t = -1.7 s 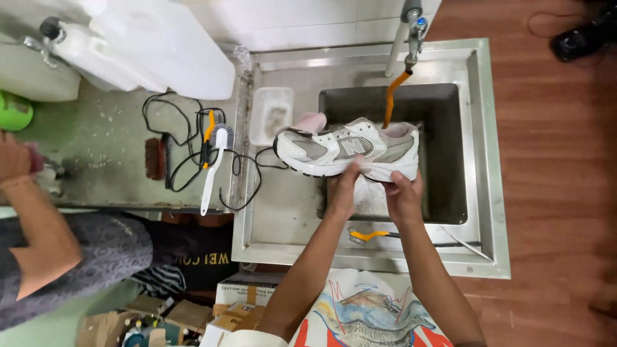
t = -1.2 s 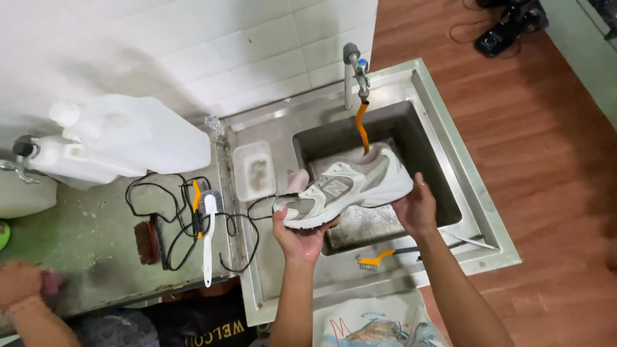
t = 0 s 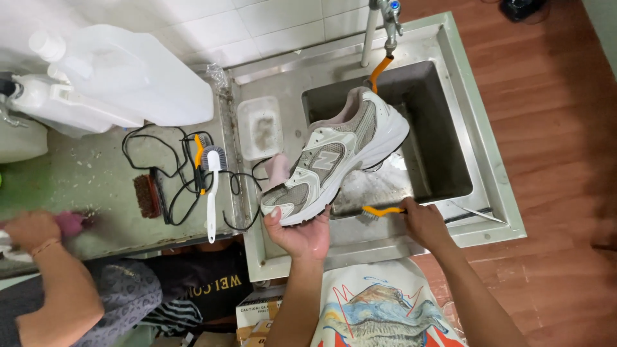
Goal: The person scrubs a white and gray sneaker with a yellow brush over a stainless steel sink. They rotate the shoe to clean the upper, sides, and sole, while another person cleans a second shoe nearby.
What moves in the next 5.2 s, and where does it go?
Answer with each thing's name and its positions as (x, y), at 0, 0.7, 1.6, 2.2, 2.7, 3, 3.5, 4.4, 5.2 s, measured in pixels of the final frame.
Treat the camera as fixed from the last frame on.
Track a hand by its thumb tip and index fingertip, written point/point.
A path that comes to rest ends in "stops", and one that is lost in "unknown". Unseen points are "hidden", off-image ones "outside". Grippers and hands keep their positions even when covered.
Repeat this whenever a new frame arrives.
white and gray sneaker: (335, 157) (345, 157) (363, 162) (362, 164) (363, 162) (359, 162) (359, 163) (360, 166) (355, 163)
yellow brush with black grip: (390, 210) (391, 189) (396, 201) (393, 211) (388, 211) (383, 205) (362, 216) (366, 215) (381, 205)
left hand: (272, 201)/(283, 182) (289, 218)/(286, 182) (307, 229)/(301, 196) (312, 232)/(303, 200) (304, 229)/(305, 196) (302, 226)/(304, 194) (318, 227)/(313, 198) (328, 227)/(326, 214) (317, 226)/(311, 198)
right hand: (406, 218)/(405, 209) (404, 194)/(412, 188) (412, 206)/(421, 201) (408, 211)/(416, 207) (402, 208)/(410, 206) (399, 204)/(405, 201) (388, 209)/(384, 210) (389, 210)/(385, 206) (399, 202)/(393, 208)

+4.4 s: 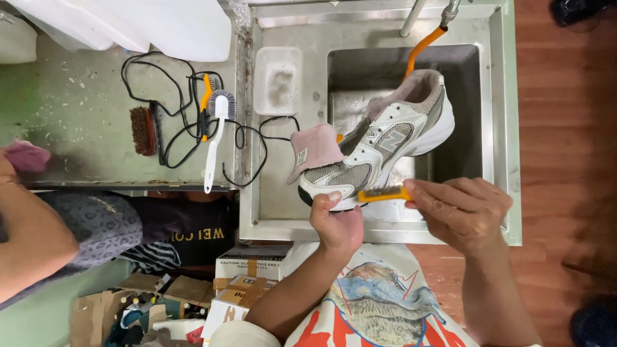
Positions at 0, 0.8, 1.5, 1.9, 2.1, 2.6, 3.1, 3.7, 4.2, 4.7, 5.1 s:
white and gray sneaker: (381, 143) (375, 139) (369, 137) (369, 136) (364, 136) (364, 140) (377, 132) (346, 133) (320, 129) (317, 130) (313, 133)
yellow brush with black grip: (391, 195) (405, 186) (385, 193) (405, 168) (379, 193) (398, 157) (460, 119) (421, 108) (406, 105) (389, 123) (379, 126)
left hand: (334, 200)/(333, 186) (322, 197)/(319, 167) (313, 192)/(315, 163) (316, 196)/(312, 166) (313, 193)/(308, 164) (310, 177)/(312, 149) (331, 182)/(322, 157) (310, 186)/(299, 157) (273, 178)/(273, 148) (266, 173)/(273, 146) (262, 175)/(269, 150)
right hand: (409, 194)/(406, 189) (418, 188)/(410, 193) (404, 192)/(400, 191) (415, 179)/(409, 179) (403, 189)/(397, 189) (421, 160)/(413, 158) (465, 139)/(460, 132) (432, 126)/(426, 124) (410, 126)/(404, 127) (395, 144)/(391, 143) (387, 150)/(381, 146)

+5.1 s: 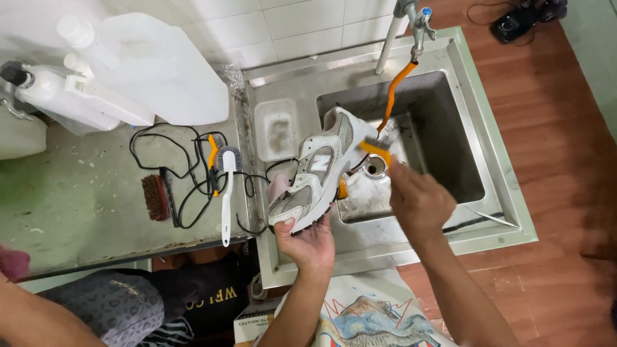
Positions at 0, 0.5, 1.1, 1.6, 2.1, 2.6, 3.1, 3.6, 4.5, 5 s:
white and gray sneaker: (322, 169) (316, 172) (322, 174) (327, 174) (345, 168) (375, 202) (336, 192) (344, 179) (294, 239) (359, 222)
yellow brush with black grip: (381, 151) (385, 155) (369, 179) (367, 201) (433, 196) (457, 174) (417, 200) (415, 189) (280, 134) (419, 144)
left hand: (282, 215)/(282, 192) (277, 219)/(279, 195) (293, 226)/(279, 189) (287, 230)/(289, 202) (290, 229)/(291, 201) (360, 223)/(339, 195) (355, 202)/(311, 181) (351, 206)/(306, 170) (287, 254)/(266, 229) (352, 221)/(331, 179)
right hand: (393, 172)/(387, 169) (396, 177)/(388, 174) (391, 183)/(386, 183) (381, 209)/(380, 204) (439, 207)/(436, 203) (454, 189)/(429, 178) (405, 222)/(397, 216) (411, 205)/(404, 187) (299, 134)/(298, 139) (430, 134)/(422, 135)

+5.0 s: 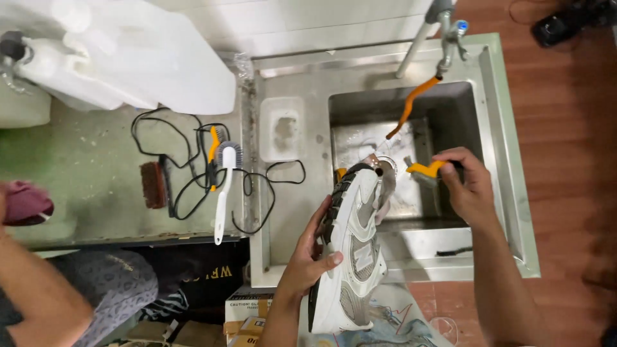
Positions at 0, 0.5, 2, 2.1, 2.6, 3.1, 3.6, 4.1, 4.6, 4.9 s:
white and gray sneaker: (352, 251) (454, 288) (477, 302) (476, 300) (469, 291) (462, 280) (470, 278) (474, 282) (477, 276) (485, 282)
yellow brush with black grip: (430, 169) (560, 235) (517, 208) (531, 195) (501, 204) (497, 203) (528, 194) (521, 198) (510, 206) (517, 207)
left hand: (344, 253)/(330, 197) (452, 289)/(439, 225) (479, 298)/(463, 232) (477, 296)/(461, 230) (471, 288)/(455, 224) (464, 276)/(448, 217) (476, 273)/(456, 215) (478, 276)/(463, 216) (482, 273)/(464, 213) (493, 281)/(475, 217)
right hand: (444, 161)/(435, 158) (569, 244)/(563, 210) (545, 161)/(561, 191) (550, 156)/(573, 189) (523, 159)/(542, 188) (521, 160)/(530, 186) (550, 159)/(570, 192) (546, 159)/(550, 184) (540, 161)/(554, 193) (546, 162)/(565, 192)

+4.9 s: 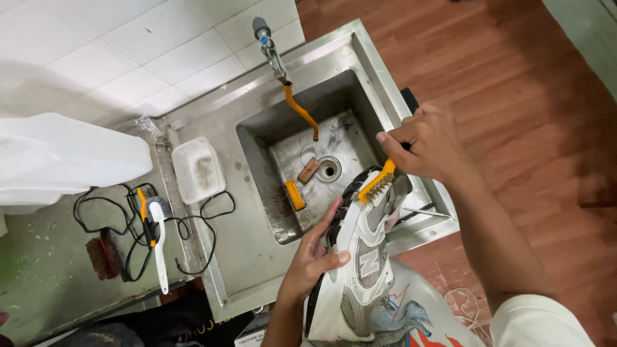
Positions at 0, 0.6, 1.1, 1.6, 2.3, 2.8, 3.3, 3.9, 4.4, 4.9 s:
white and gray sneaker: (353, 257) (354, 245) (355, 247) (352, 248) (350, 252) (350, 255) (351, 254) (346, 246) (319, 196) (323, 176)
yellow brush with black grip: (382, 176) (374, 174) (370, 193) (372, 180) (370, 192) (371, 204) (381, 181) (370, 173) (412, 134) (440, 160)
left hand: (348, 255)/(340, 199) (346, 242)/(334, 196) (346, 238)/(333, 194) (348, 239)/(328, 195) (344, 245)/(330, 200) (343, 247)/(331, 202) (341, 250)/(332, 201) (337, 240)/(327, 191) (308, 202)/(293, 181) (299, 194)/(274, 179)
right hand: (387, 128)/(415, 149) (383, 134)/(405, 153) (379, 147)/(401, 167) (375, 143)/(397, 162) (374, 144)/(397, 162) (374, 157)/(399, 174) (388, 138)/(410, 159) (378, 129)/(394, 150) (415, 142)/(403, 159) (390, 191)/(406, 174)

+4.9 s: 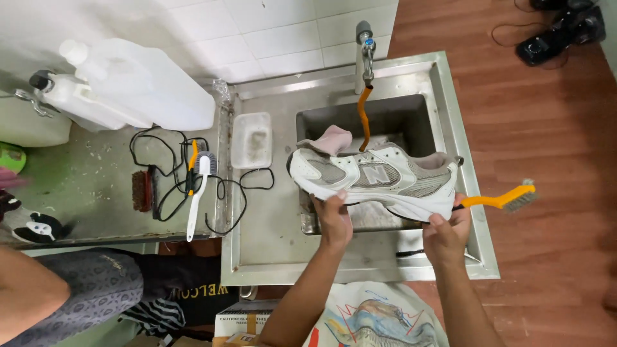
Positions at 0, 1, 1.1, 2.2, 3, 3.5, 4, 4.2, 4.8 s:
white and gray sneaker: (372, 180) (367, 173) (370, 174) (377, 169) (376, 173) (368, 174) (354, 173) (350, 175) (351, 164)
yellow brush with black grip: (495, 200) (406, 201) (409, 196) (409, 205) (409, 210) (399, 203) (376, 218) (368, 225) (384, 188)
left hand: (346, 189)/(324, 170) (322, 212)/(322, 187) (325, 208)/(323, 179) (330, 214)/(329, 181) (328, 219)/(329, 186) (321, 221)/(323, 188) (312, 220)/(311, 186) (307, 219)/(308, 186) (304, 208)/(310, 173)
right hand: (434, 215)/(453, 204) (420, 213)/(417, 195) (416, 211)/(413, 195) (417, 221)/(412, 208) (420, 223)/(420, 225) (412, 220)/(411, 216) (391, 228)/(389, 221) (386, 230)/(384, 223) (388, 214)/(384, 213)

